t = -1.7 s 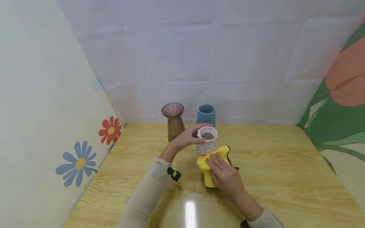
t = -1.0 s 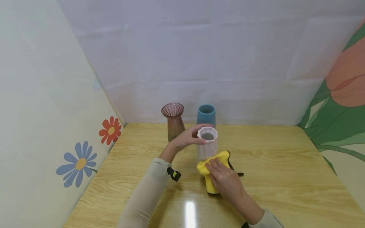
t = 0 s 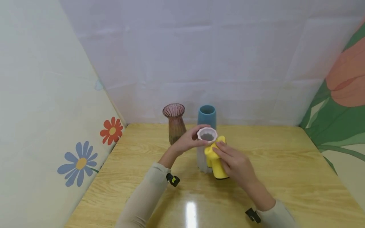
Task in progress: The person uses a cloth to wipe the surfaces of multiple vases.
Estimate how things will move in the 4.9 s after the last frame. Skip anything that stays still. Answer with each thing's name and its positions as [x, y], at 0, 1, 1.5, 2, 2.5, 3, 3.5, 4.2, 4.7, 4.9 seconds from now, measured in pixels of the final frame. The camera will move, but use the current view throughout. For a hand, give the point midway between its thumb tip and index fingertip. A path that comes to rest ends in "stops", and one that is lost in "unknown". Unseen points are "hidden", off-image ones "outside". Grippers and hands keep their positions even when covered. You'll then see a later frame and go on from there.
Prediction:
yellow cloth: [217, 158] [213, 164] [213, 168] [216, 172] [218, 176] [219, 157] [213, 161] [211, 164] [211, 167] [211, 168]
right hand: [210, 153] [206, 161] [206, 163] [206, 168] [207, 168] [212, 153] [206, 156] [203, 161] [203, 164] [202, 166]

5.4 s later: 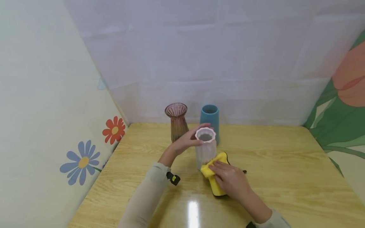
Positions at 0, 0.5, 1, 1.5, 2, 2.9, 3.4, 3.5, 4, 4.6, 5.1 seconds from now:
yellow cloth: [216, 174] [220, 163] [217, 157] [212, 159] [213, 161] [216, 169] [219, 174] [219, 175] [224, 157] [213, 159] [212, 161]
right hand: [206, 169] [214, 159] [209, 153] [203, 157] [204, 161] [205, 168] [206, 172] [206, 173] [217, 155] [205, 154] [203, 158]

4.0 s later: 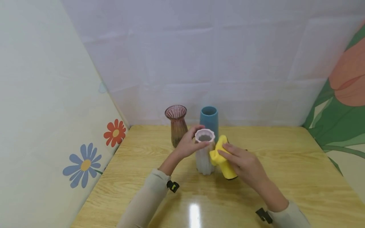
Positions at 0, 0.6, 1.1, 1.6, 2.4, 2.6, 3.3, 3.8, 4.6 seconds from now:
yellow cloth: [224, 158] [213, 160] [211, 161] [212, 164] [215, 171] [216, 174] [219, 158] [212, 160] [214, 164]
right hand: [217, 156] [204, 155] [203, 158] [203, 162] [203, 170] [204, 171] [212, 154] [205, 155] [204, 163]

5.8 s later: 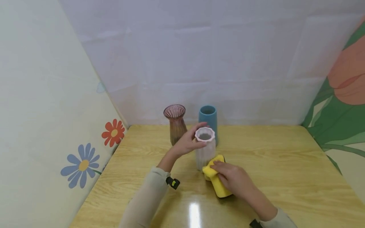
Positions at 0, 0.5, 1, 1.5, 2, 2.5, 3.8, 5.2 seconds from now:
yellow cloth: [217, 176] [222, 157] [212, 158] [212, 160] [213, 163] [214, 168] [224, 163] [210, 159]
right hand: [208, 170] [215, 151] [206, 153] [205, 156] [205, 160] [206, 166] [219, 155] [203, 156]

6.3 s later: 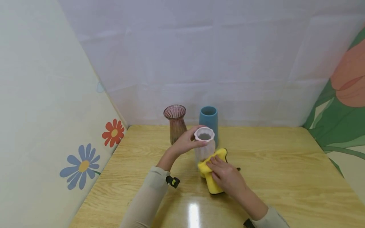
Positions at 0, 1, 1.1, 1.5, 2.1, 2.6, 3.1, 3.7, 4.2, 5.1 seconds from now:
yellow cloth: [213, 170] [219, 168] [222, 161] [214, 157] [210, 161] [210, 165] [212, 168] [213, 172] [217, 161] [210, 157]
left hand: [202, 135] [196, 132] [195, 131] [198, 133] stops
right hand: [203, 167] [213, 159] [216, 155] [207, 151] [203, 156] [203, 161] [202, 164] [202, 168] [212, 156] [203, 153]

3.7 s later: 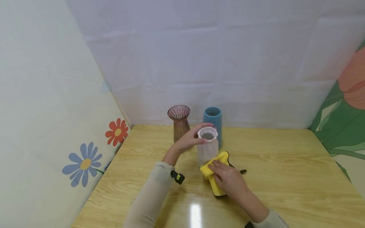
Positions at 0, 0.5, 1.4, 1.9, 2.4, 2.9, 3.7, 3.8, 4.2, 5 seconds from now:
yellow cloth: [216, 173] [221, 163] [214, 158] [215, 163] [216, 166] [217, 170] [223, 154] [221, 155] [217, 158] [217, 160]
right hand: [205, 169] [216, 157] [207, 153] [207, 160] [206, 164] [205, 168] [217, 151] [214, 150] [209, 153] [208, 158]

